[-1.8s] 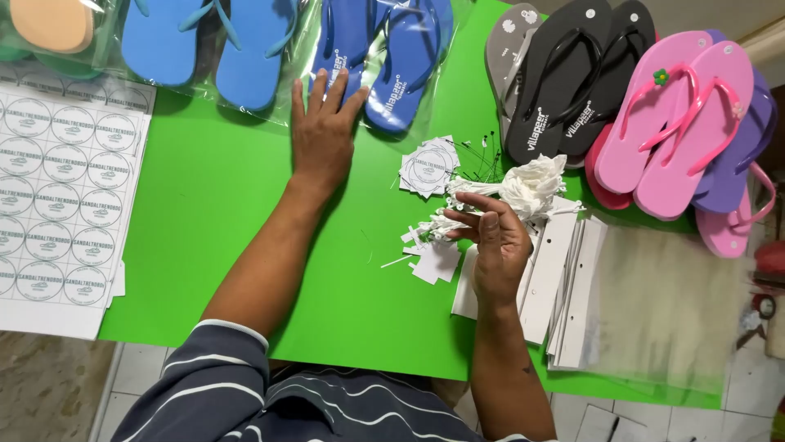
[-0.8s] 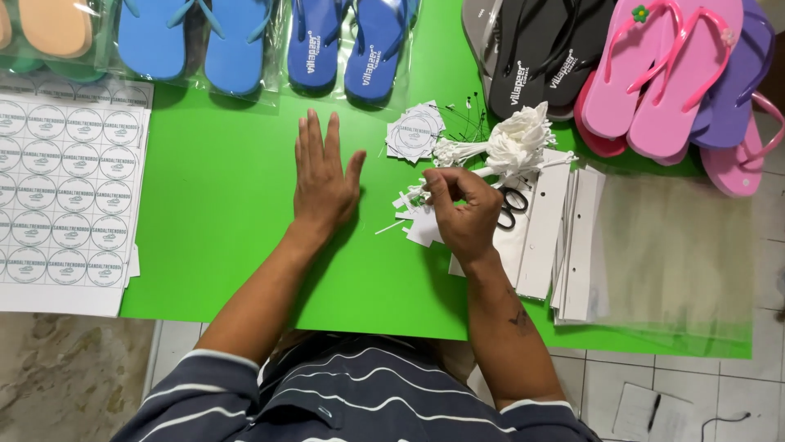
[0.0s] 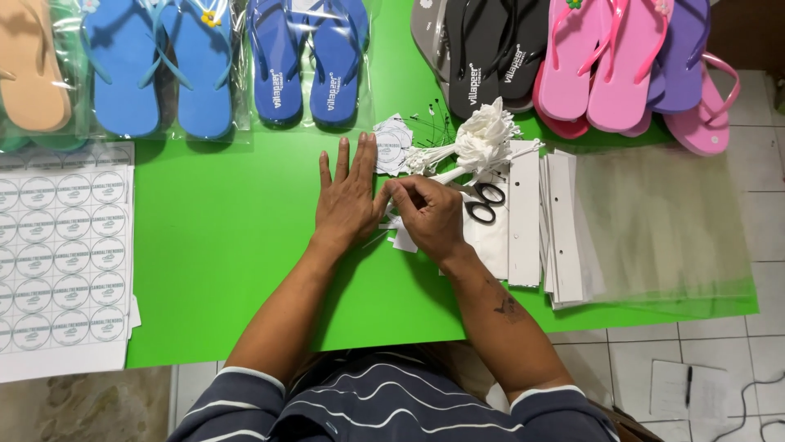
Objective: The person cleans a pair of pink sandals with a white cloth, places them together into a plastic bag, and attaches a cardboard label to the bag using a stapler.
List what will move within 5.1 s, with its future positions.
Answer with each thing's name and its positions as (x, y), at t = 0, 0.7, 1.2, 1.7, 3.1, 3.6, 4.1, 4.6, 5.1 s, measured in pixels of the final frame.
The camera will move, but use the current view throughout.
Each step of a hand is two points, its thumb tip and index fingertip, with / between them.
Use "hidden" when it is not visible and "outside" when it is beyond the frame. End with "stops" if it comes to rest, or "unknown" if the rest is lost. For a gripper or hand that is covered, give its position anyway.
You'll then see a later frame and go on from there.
pink sandal with green flower: (572, 47) (572, 47) (572, 47) (572, 47) (638, 51) (309, 156) (358, 232) (356, 225) (362, 243)
left hand: (401, 182)/(373, 139) (344, 137)/(349, 131) (357, 139)/(357, 145) (364, 146)/(361, 153) (360, 146)/(359, 153) (272, 131)/(303, 100) (352, 202)/(363, 206) (369, 201)/(371, 177) (368, 208)/(373, 210)
right hand: (390, 179)/(389, 191) (380, 181)/(378, 189) (377, 184)/(372, 191) (401, 183)/(397, 186) (638, 94)/(620, 84) (337, 256)/(331, 227) (391, 161)/(397, 147) (374, 194)/(372, 195) (454, 148)/(478, 97)

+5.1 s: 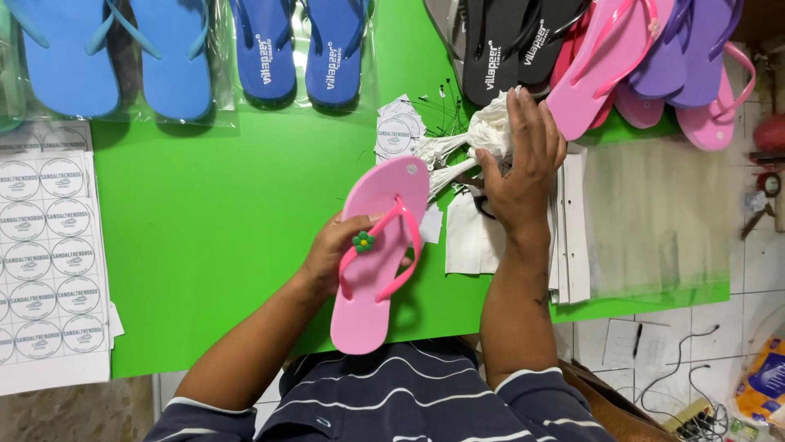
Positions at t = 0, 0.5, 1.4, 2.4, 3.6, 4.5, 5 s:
pink sandal with green flower: (377, 249) (429, 309) (363, 207) (359, 211) (345, 202) (356, 219) (352, 214)
crumpled white cloth: (493, 126) (516, 128) (515, 151) (350, 162) (412, 185) (406, 128) (412, 137)
left hand: (389, 220)/(393, 220) (431, 297)/(446, 301) (384, 223)/(380, 205) (391, 228)/(384, 195) (318, 153)/(375, 178) (333, 169)/(392, 196) (334, 173)/(385, 186)
right hand: (476, 146)/(512, 94) (511, 130)/(521, 122) (531, 131)/(506, 144) (354, 159)/(347, 149) (409, 198)/(406, 174) (394, 126)/(410, 114) (395, 149)/(418, 114)

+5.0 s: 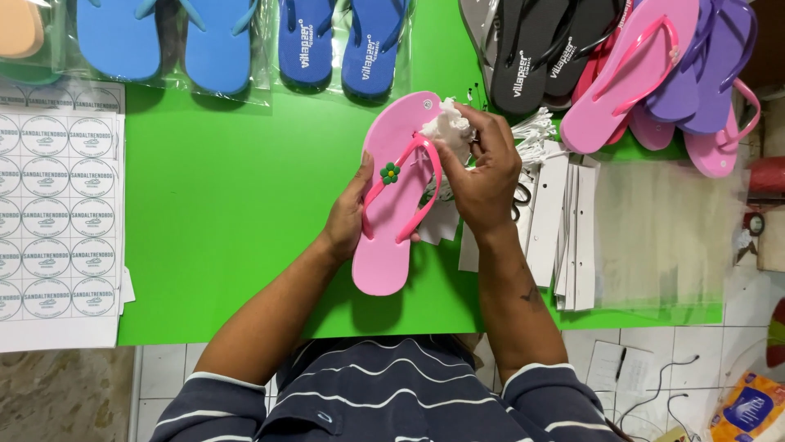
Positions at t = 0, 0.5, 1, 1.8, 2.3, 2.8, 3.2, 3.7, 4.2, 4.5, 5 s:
pink sandal with green flower: (394, 192) (374, 162) (351, 142) (338, 134) (335, 132) (343, 137) (344, 140) (381, 172) (405, 202) (416, 197) (411, 206)
crumpled white cloth: (449, 128) (405, 176) (365, 200) (364, 228) (353, 241) (365, 214) (393, 208) (414, 157) (490, 72) (515, 66) (395, 199)
left hand: (374, 154)/(419, 172) (342, 136)/(395, 146) (318, 126)/(361, 126) (296, 121)/(313, 104) (296, 119)/(338, 105) (379, 156)/(358, 139) (358, 160)/(354, 143) (386, 194)/(389, 179) (413, 221)/(425, 196) (413, 195)/(432, 184) (419, 229)/(429, 186)
right hand: (431, 138)/(458, 106) (395, 189)/(405, 164) (367, 207)/(365, 188) (368, 234)/(366, 220) (358, 248)/(349, 233) (360, 224)/(365, 203) (392, 214)/(397, 201) (406, 161)/(416, 148) (482, 74)/(499, 64) (509, 66)/(528, 57) (401, 204)/(395, 185)

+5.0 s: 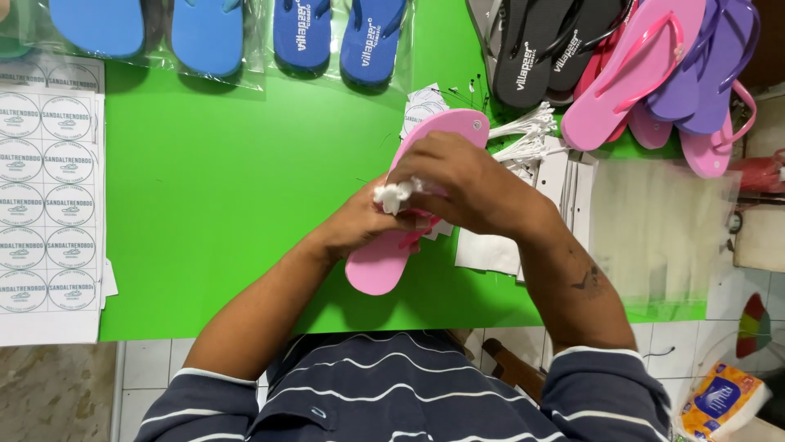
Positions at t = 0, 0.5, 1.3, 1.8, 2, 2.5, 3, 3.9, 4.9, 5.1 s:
pink sandal with green flower: (412, 203) (411, 204) (370, 134) (350, 121) (347, 120) (362, 131) (421, 195) (403, 223) (304, 134) (305, 126)
crumpled white cloth: (396, 195) (456, 132) (381, 188) (397, 203) (382, 208) (423, 221) (475, 202) (455, 219) (436, 222) (434, 220)
left hand: (421, 227)/(430, 182) (420, 232)/(425, 192) (355, 156)/(362, 117) (331, 142)/(336, 139) (327, 148)/(336, 141) (356, 128)/(342, 101) (415, 204)/(419, 162) (404, 183)/(402, 186) (308, 86)/(304, 67) (309, 68)/(286, 19)
right hand: (403, 201)/(397, 182) (459, 133)/(457, 120) (376, 193)/(384, 178) (390, 211)/(399, 195) (378, 215)/(381, 200) (432, 215)/(429, 197) (459, 170)/(456, 166) (434, 196)/(432, 191) (407, 226)/(418, 212) (407, 223)/(417, 209)

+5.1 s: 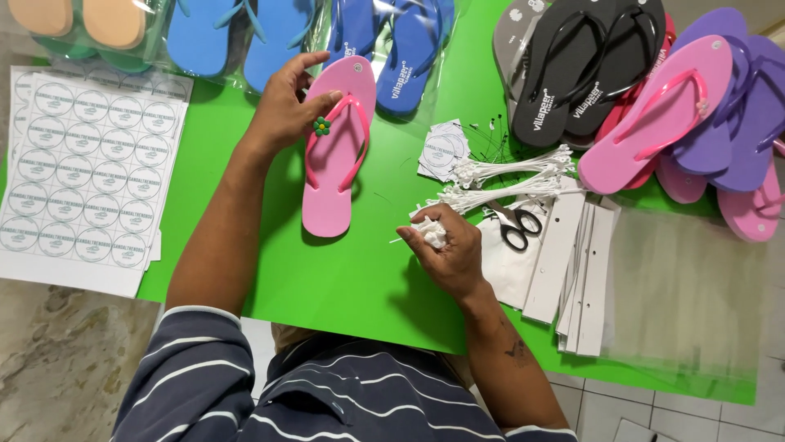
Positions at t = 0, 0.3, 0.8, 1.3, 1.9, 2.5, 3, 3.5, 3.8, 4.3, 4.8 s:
pink sandal with pale pink flower: (657, 114) (657, 114) (657, 114) (658, 107) (578, 113) (437, 153) (443, 155) (421, 133) (435, 142) (433, 146) (461, 185)
crumpled white cloth: (428, 232) (431, 230) (480, 209) (656, 130) (583, 141) (488, 139) (505, 143) (540, 117) (549, 118) (582, 104) (533, 94)
left hand: (340, 94)/(329, 56) (335, 82)/(323, 55) (442, 228)/(455, 222) (433, 227)/(448, 224) (447, 137)/(436, 95) (431, 135)/(433, 86) (450, 143)/(446, 73) (393, 100)/(406, 95) (398, 119)/(410, 105) (438, 117)/(455, 113) (472, 187)/(484, 142)
right hand: (403, 230)/(415, 221) (405, 224)/(411, 218) (458, 191)/(460, 189) (648, 105)/(674, 115) (557, 121)/(571, 134) (445, 127)/(468, 118) (470, 131)/(485, 131) (510, 108)/(523, 91) (592, 87)/(535, 92) (584, 83)/(587, 77) (531, 110)/(591, 46)

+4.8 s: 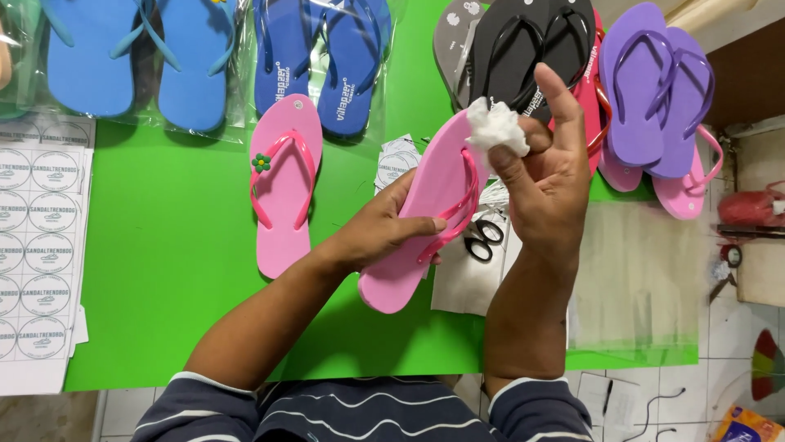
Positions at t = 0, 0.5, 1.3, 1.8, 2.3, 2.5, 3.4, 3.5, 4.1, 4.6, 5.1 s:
pink sandal with pale pink flower: (427, 211) (416, 202) (428, 205) (420, 161) (400, 154) (402, 157) (454, 200) (449, 194) (414, 168) (428, 183) (403, 161)
crumpled white cloth: (495, 128) (413, 197) (489, 116) (469, 145) (500, 124) (424, 171) (552, 118) (526, 123) (458, 184) (494, 144) (466, 165)
left hand: (444, 226)/(447, 170) (430, 220)/(440, 172) (436, 227)/(454, 171) (441, 214)/(418, 120) (412, 190)/(402, 126) (400, 189)/(392, 129) (438, 245)/(462, 168) (437, 238)/(456, 158) (402, 203)/(415, 133) (420, 226)/(444, 155) (398, 203)/(405, 137)
right hand: (497, 148)/(548, 75) (423, 195)/(415, 182) (485, 119)/(506, 112) (459, 167)/(478, 142) (496, 139)/(525, 110) (414, 183)/(426, 158) (534, 114)/(571, 114) (512, 121)/(551, 117) (429, 190)/(435, 164) (468, 129)/(484, 117) (450, 167)/(493, 131)

